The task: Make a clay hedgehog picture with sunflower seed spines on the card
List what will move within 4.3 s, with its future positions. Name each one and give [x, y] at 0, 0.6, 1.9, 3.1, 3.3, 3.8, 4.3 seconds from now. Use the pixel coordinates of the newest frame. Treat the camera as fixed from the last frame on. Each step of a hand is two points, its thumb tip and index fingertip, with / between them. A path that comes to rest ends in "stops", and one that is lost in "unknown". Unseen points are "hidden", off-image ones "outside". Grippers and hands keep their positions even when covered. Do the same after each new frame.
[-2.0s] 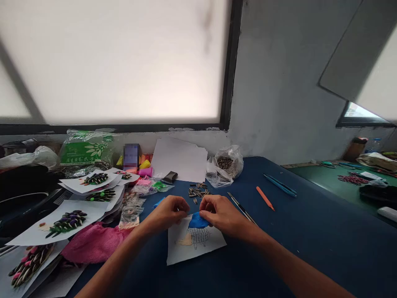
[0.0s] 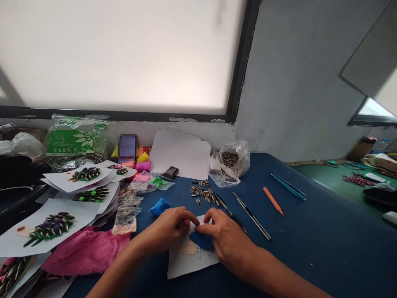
left hand: [187, 225]/[198, 227] [187, 227]/[202, 227] [187, 230]/[194, 229] [194, 230]/[192, 233] stops
right hand: [214, 236]/[195, 234] [207, 257]/[204, 257] [206, 239]/[189, 242] [217, 261]/[199, 252] [215, 266]/[201, 258] [207, 272]/[195, 258] [211, 270]/[196, 254]

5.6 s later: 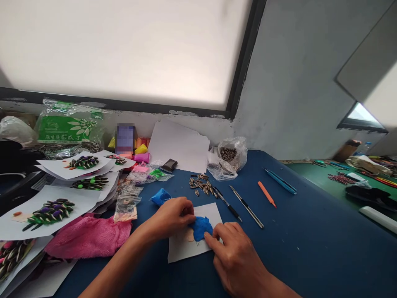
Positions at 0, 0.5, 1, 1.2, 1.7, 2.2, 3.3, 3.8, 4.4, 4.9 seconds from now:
left hand: [193, 217]/[192, 221] [193, 217]/[191, 221] [192, 218]/[191, 221] [191, 220]/[192, 223] [191, 217]/[193, 218] [192, 217]/[195, 219] [191, 218]/[193, 221] [190, 217]/[191, 222] [193, 239]/[196, 214] [190, 245]/[197, 217]
right hand: [218, 248]/[203, 242] [224, 244]/[208, 239] [209, 236]/[211, 233] [207, 237]/[210, 233] [208, 223]/[203, 223] [210, 218]/[202, 223] [199, 219]/[195, 223] [201, 215]/[198, 220] [204, 218]/[200, 221] [207, 220]/[199, 221]

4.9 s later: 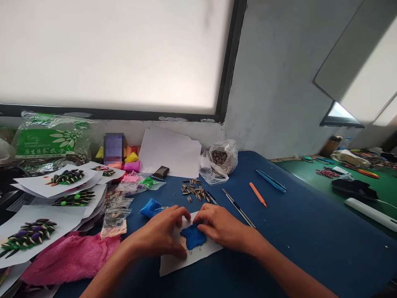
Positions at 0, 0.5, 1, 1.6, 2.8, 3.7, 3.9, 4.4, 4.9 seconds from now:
left hand: [182, 254]/[189, 224] [182, 255]/[189, 225] [186, 229]/[188, 219] [195, 228]/[198, 231] [194, 230]/[200, 238] [185, 214]/[191, 215] [194, 244]/[195, 212] [191, 253]/[196, 214] [191, 251]/[196, 213]
right hand: [199, 225]/[192, 228] [205, 227]/[194, 224] [204, 230]/[198, 231] [207, 229]/[198, 231] [213, 219]/[205, 230] [207, 223]/[203, 229] [212, 222]/[201, 223] [217, 236]/[203, 235] [216, 238]/[201, 236]

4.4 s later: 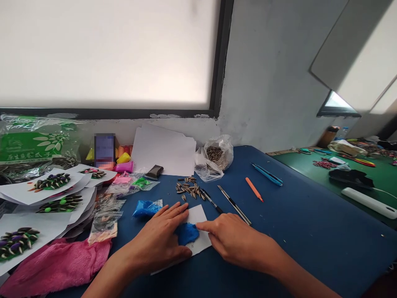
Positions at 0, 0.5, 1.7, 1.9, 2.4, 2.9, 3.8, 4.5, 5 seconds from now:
white card with hedgehog drawing: [185, 239] [184, 240] [184, 240] [184, 240] [184, 240] [182, 240] [177, 245] [181, 243] [181, 243]
left hand: [185, 252]/[191, 213] [186, 251]/[191, 212] [182, 255]/[192, 214] [181, 258]/[191, 215] [182, 259]/[193, 215] [176, 228]/[186, 207] [176, 211]/[176, 218] stops
right hand: [211, 234]/[197, 234] [210, 237]/[195, 235] [213, 232]/[189, 226] [214, 239]/[190, 232] [210, 234]/[197, 229] [196, 216]/[192, 222] [192, 234]/[180, 235] [194, 223]/[184, 226] [203, 230]/[188, 231]

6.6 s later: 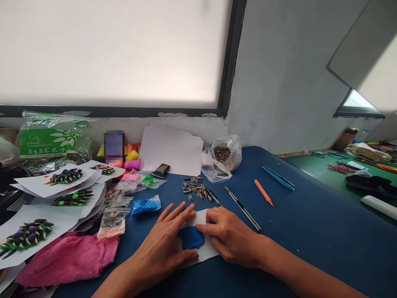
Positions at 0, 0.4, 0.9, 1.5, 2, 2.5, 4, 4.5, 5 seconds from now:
right hand: [211, 235]/[200, 235] [209, 241]/[200, 239] [213, 237]/[197, 234] [210, 242]/[199, 241] [211, 237]/[201, 237] [215, 242]/[201, 244] [196, 252]/[188, 238] [191, 249]/[184, 235] [191, 245]/[183, 238]

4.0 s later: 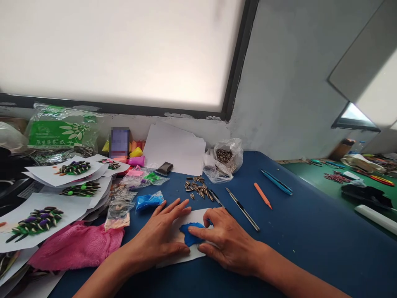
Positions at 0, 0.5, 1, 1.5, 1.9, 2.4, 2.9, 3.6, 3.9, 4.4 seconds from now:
right hand: [198, 247]/[190, 234] [193, 244]/[187, 231] [194, 240]/[185, 234] [190, 240]/[186, 235] [190, 235]/[187, 232] [197, 229]/[184, 232] [196, 228]/[183, 231] [203, 227]/[188, 226] [204, 226]/[186, 225] [205, 223]/[188, 220]

